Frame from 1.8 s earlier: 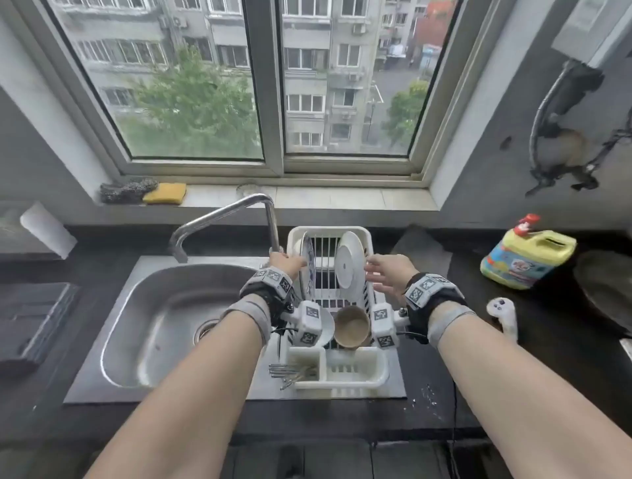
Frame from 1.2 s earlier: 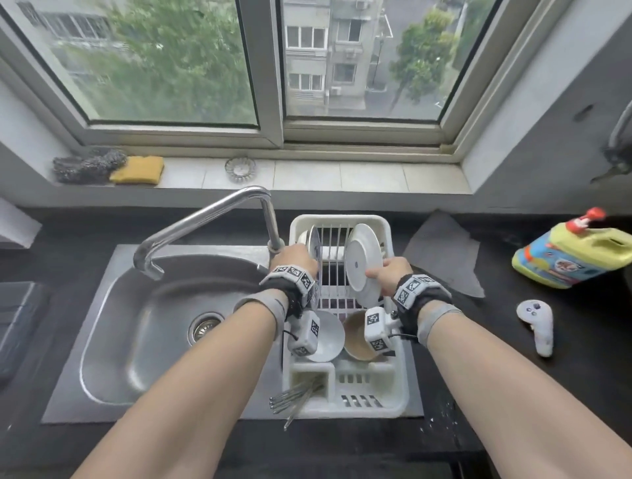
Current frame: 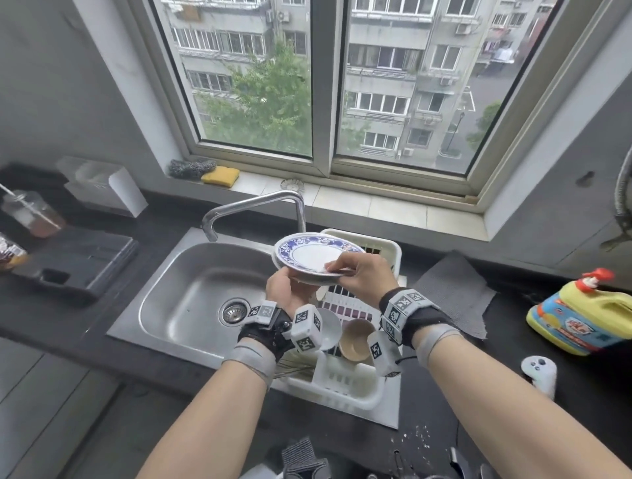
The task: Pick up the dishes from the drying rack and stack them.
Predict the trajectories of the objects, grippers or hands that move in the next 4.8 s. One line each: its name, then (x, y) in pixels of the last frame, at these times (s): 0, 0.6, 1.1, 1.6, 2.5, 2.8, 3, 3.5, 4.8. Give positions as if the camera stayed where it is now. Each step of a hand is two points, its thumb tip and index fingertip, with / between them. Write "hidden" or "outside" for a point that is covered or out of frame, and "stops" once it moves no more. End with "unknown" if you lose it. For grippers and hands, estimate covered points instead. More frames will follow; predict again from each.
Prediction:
white plate with purple-blue floral pattern: (314, 269) (296, 251) (294, 263) (266, 288) (290, 285) (307, 288) (310, 276) (281, 293) (290, 286)
plate with wide blue patterned rim: (319, 253) (300, 238) (296, 259) (268, 285) (295, 284) (310, 285) (312, 274) (283, 291) (293, 286)
cream plate with thin dark rim: hidden hidden hidden (325, 269) (328, 259) (319, 271) (319, 267) (290, 288) (306, 292)
small white bowl: (324, 330) (324, 330) (324, 330) (324, 330) (324, 330) (324, 330) (324, 330) (324, 330) (347, 271)
left hand: (302, 270)/(310, 262) (265, 246)/(280, 245) (275, 261)/(283, 270) (256, 290)/(259, 297) (261, 265)/(279, 290) (271, 269)/(290, 288) (269, 268)/(295, 280) (240, 281)/(271, 286) (259, 271)/(287, 286)
right hand: (336, 279)/(329, 270) (327, 235)/(346, 227) (319, 264)/(326, 256) (319, 264)/(319, 278) (324, 273)/(320, 269) (322, 298)/(313, 289) (329, 289)/(321, 279) (330, 267)/(333, 268) (358, 285)/(354, 280)

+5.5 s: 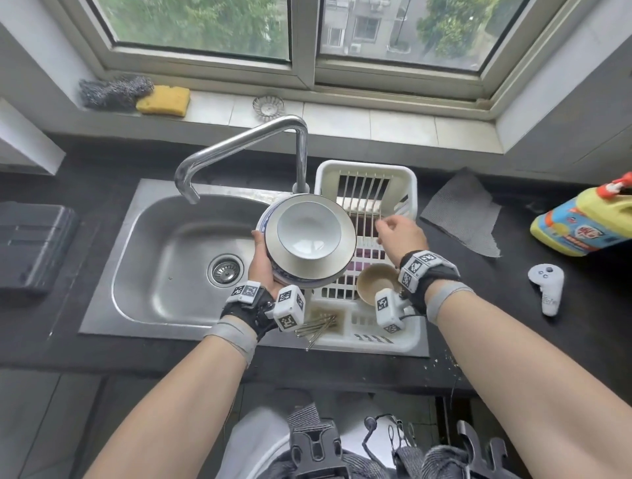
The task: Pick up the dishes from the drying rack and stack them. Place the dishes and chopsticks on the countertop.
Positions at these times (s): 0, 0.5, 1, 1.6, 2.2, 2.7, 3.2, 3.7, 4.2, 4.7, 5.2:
white plate with purple-blue floral pattern: (304, 243) (302, 246) (299, 246) (284, 253) (271, 291) (260, 320) (267, 305) (383, 315) outside outside outside
plate with wide blue patterned rim: (307, 242) (304, 245) (302, 244) (287, 251) (273, 290) (261, 318) (268, 304) (387, 315) outside outside outside
cream plate with thin dark rim: (310, 238) (307, 239) (306, 241) (289, 248) (275, 288) (263, 317) (271, 303) (394, 319) outside outside outside
small white bowl: (309, 230) (305, 233) (304, 233) (295, 244) (279, 283) (265, 311) (276, 297) hidden hidden hidden hidden
small brown bowl: (378, 284) (375, 285) (371, 210) (298, 242) (281, 280) (266, 309) (279, 295) (409, 314) outside outside hidden
bunch of metal chopsticks: (316, 326) (316, 326) (316, 326) (316, 326) (316, 326) (321, 317) (348, 288) (505, 305) outside outside hidden
left hand: (258, 230)/(296, 236) (257, 233)/(296, 237) (257, 232)/(293, 238) (235, 240)/(278, 248) (219, 292)/(259, 294) (197, 329)/(241, 321) (204, 308)/(249, 304) (329, 296)/(370, 315) (545, 431)/(563, 465) outside unknown
right hand: (378, 219)/(376, 225) (394, 273)/(399, 274) (387, 209)/(392, 225) (340, 215)/(340, 234) (333, 350)/(317, 323) (307, 333)/(310, 332) (342, 278)/(335, 302) (527, 288)/(508, 315) outside outside unknown

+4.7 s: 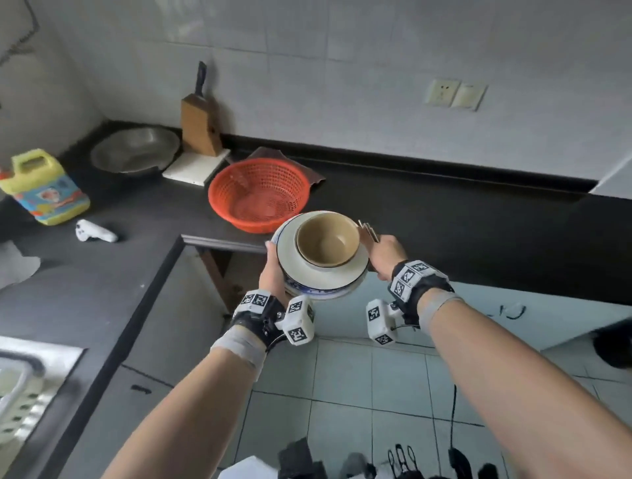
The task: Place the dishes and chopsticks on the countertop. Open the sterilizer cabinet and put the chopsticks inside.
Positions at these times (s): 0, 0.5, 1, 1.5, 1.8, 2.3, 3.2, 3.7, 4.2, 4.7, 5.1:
white plate with purple-blue floral pattern: (319, 259) (434, 236) (467, 218) (448, 234) (445, 234) stops
plate with wide blue patterned rim: (321, 256) (436, 234) (469, 216) (449, 231) (446, 232) (441, 235) stops
cream plate with thin dark rim: (323, 251) (440, 229) (473, 212) (452, 228) (449, 229) (444, 231) stops
small white bowl: hidden (447, 222) (479, 205) (455, 223) hidden hidden hidden hidden hidden hidden hidden
small brown bowl: (328, 239) (452, 218) (484, 203) (459, 219) (456, 223) stops
bunch of metal chopsticks: (373, 237) (484, 226) (507, 216) (487, 219) (474, 224) (467, 228) (484, 211) (546, 125) outside outside outside
left hand: (277, 238)/(302, 256) (407, 207)/(407, 235) (443, 190)/(449, 208) (432, 207)/(421, 231) (431, 220)/(430, 229) (424, 229)/(430, 228) (433, 207)/(426, 210) (502, 118)/(492, 127) outside outside outside
right hand: (357, 224)/(364, 253) (475, 221)/(480, 239) (502, 213)/(501, 226) (485, 217)/(487, 230) (475, 224)/(478, 235) (468, 227)/(471, 236) (482, 210)/(486, 221) (545, 124)/(537, 144) outside/(626, 33) outside outside

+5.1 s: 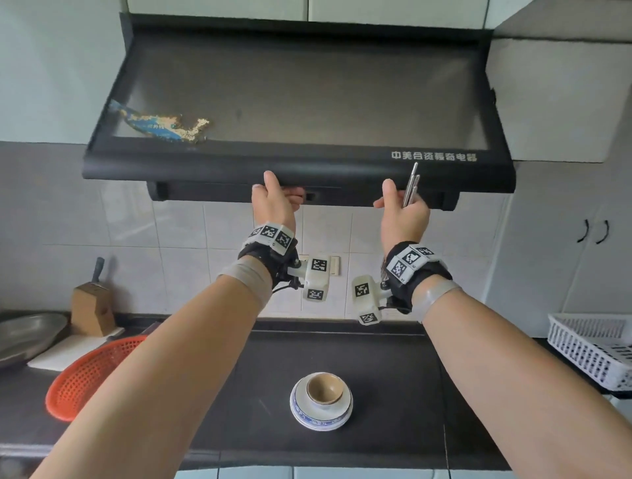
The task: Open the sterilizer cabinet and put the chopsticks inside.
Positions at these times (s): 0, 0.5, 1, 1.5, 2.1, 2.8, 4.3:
bunch of metal chopsticks: (407, 201) (431, 106) outside outside (384, 29) (264, 101) (195, 99)
black sterilizer cabinet door: (301, 104) (302, 62) (299, 15) (306, 39) (311, 51) (331, 44) (331, 44)
left hand: (267, 175)/(281, 188) (255, 77)/(276, 107) outside/(280, 4) outside/(291, 14) (282, 9)/(298, 34) (273, 108)/(268, 101) (223, 153)/(221, 160)
right hand: (391, 183)/(383, 202) (426, 88)/(402, 118) outside/(407, 10) outside/(388, 11) (392, 14)/(374, 35) (267, 145)/(276, 144) (224, 112)/(220, 124)

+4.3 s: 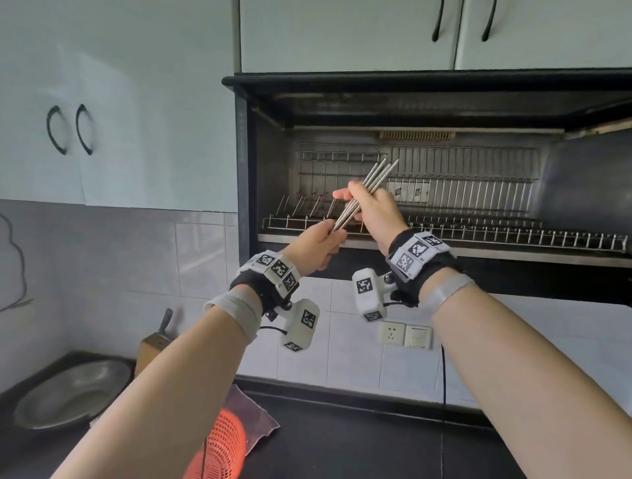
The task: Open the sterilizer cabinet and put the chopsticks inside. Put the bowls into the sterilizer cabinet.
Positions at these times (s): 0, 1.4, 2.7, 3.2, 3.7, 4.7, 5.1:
bunch of metal chopsticks: (363, 196) (341, 160) (333, 155) (347, 157) stops
left hand: (342, 232)/(340, 242) (345, 166)/(337, 146) (307, 145)/(308, 151) (312, 154)/(309, 153) (327, 156)/(325, 157) (393, 415)/(395, 403) outside
right hand: (351, 184)/(343, 198) (363, 164)/(366, 161) (340, 158)/(343, 151) (349, 151)/(357, 152) (355, 143)/(352, 145) (445, 423)/(438, 422) outside

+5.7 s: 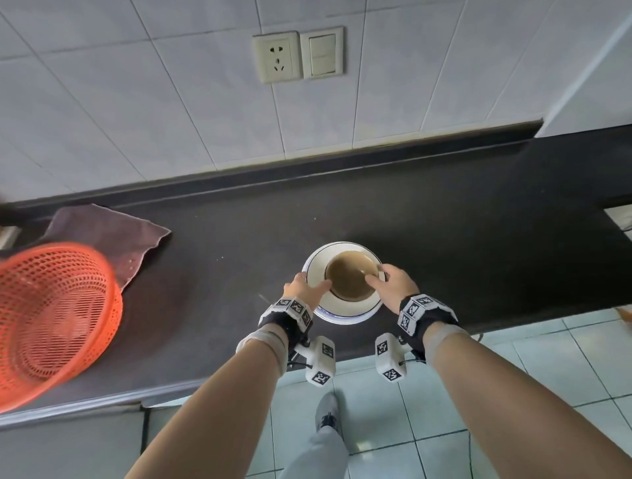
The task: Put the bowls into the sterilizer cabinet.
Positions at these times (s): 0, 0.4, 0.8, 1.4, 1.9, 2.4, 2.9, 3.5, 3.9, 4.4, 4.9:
small white bowl: hidden hidden (353, 268) (491, 68) hidden hidden hidden hidden hidden hidden hidden
small brown bowl: (352, 276) (355, 276) (372, 258) outside hidden hidden hidden hidden hidden hidden hidden
left hand: (331, 279)/(306, 273) (338, 264)/(334, 274) (345, 267)/(351, 259) outside unknown
right hand: (367, 277)/(375, 271) (374, 275)/(376, 284) (383, 261)/(384, 269) outside/(606, 57) unknown

